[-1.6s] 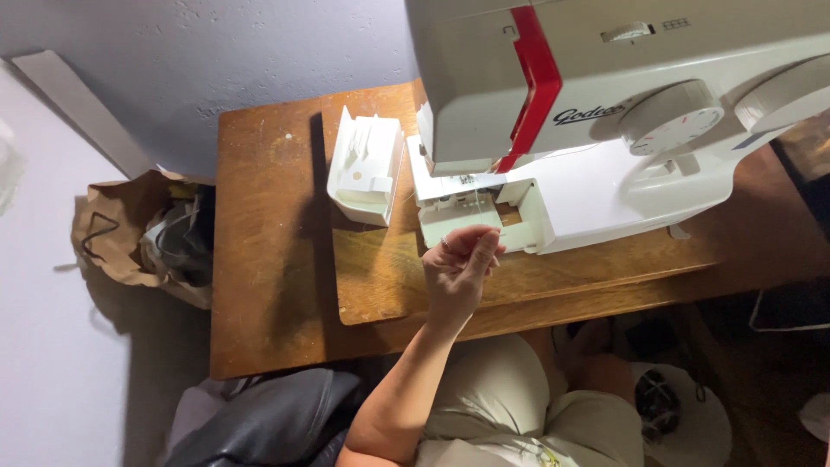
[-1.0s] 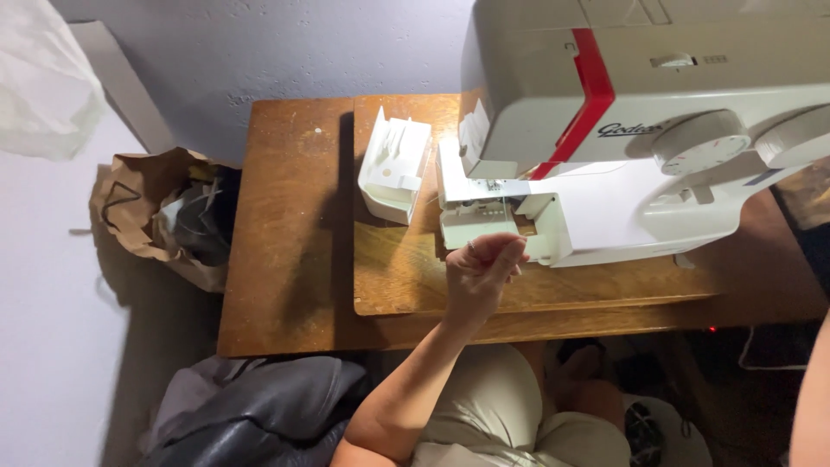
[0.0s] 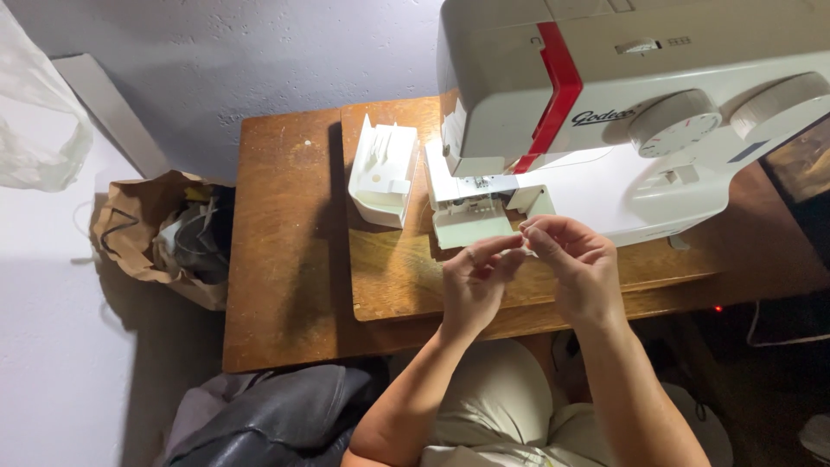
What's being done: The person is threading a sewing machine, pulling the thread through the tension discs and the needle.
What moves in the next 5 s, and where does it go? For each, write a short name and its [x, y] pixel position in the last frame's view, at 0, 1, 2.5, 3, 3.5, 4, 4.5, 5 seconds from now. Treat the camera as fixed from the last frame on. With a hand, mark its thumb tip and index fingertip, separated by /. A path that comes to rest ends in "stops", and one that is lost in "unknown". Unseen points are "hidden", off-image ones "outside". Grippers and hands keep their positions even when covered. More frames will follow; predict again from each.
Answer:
thin white sewing thread: [514, 223] [509, 210] [480, 181] [488, 181] [496, 179] [479, 179] stops
left hand: [526, 252]/[521, 238] [498, 232]/[496, 233] [461, 187]/[452, 173] [471, 188]/[456, 177] [462, 185]/[459, 184] [448, 182]/[448, 172] stops
right hand: [528, 229]/[528, 232] [519, 235]/[510, 236] [489, 187]/[495, 183] [516, 196]/[512, 193] [536, 186]/[547, 188] [494, 186]/[500, 189] stops

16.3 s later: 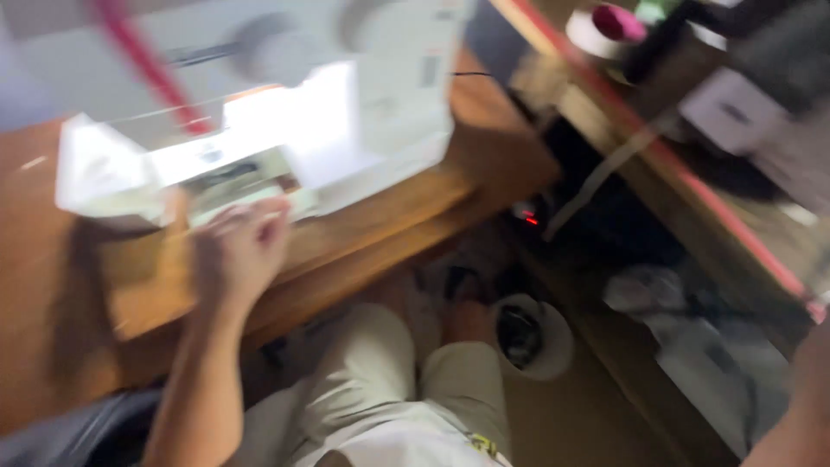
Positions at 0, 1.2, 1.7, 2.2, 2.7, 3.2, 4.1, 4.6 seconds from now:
thin white sewing thread: hidden [295, 209] [227, 216] [224, 212] [211, 209] [212, 219] [223, 211] [226, 199]
left hand: [279, 212]/[283, 219] [280, 216]/[285, 213] [253, 232]/[254, 226] [140, 253]/[134, 273] [193, 242]/[183, 221] [203, 218]/[202, 218] [228, 207]/[226, 208] [228, 197]/[230, 201]
right hand: [815, 325]/outside [385, 198]/[384, 197] [264, 231]/[267, 220] [238, 219]/[234, 218] [229, 219]/[229, 223] [228, 231]/[228, 226] [219, 213]/[207, 215] [235, 205]/[229, 202]

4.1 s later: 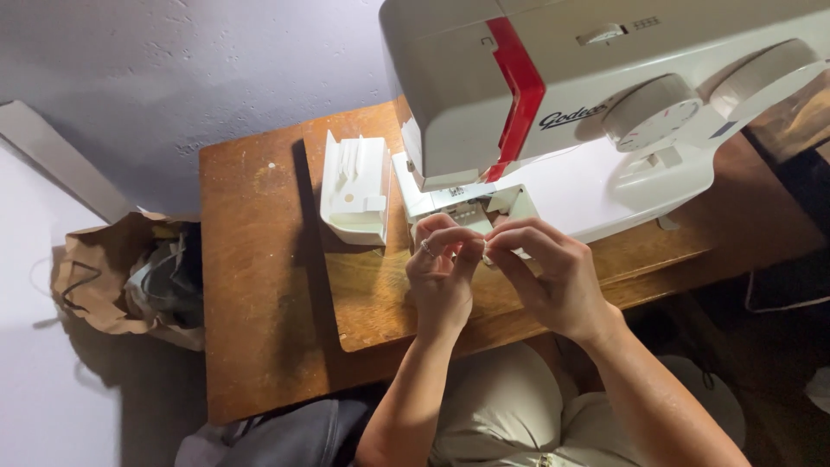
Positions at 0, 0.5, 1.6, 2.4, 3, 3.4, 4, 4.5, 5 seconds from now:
thin white sewing thread: [485, 243] [476, 225] [423, 203] [467, 187] stops
left hand: [483, 236]/[481, 237] [478, 224]/[476, 226] [360, 206]/[354, 200] [442, 200]/[438, 195] [433, 198]/[431, 216] [440, 196]/[436, 221] [439, 191]/[436, 210] [448, 196]/[437, 216] [445, 194]/[430, 201]
right hand: [488, 248]/[478, 248] [485, 233]/[482, 231] [494, 199]/[490, 197] [481, 186]/[483, 196] [473, 190]/[480, 192] [479, 191]/[484, 192] [483, 190]/[487, 189] [476, 193]/[482, 192] [470, 189]/[475, 191]

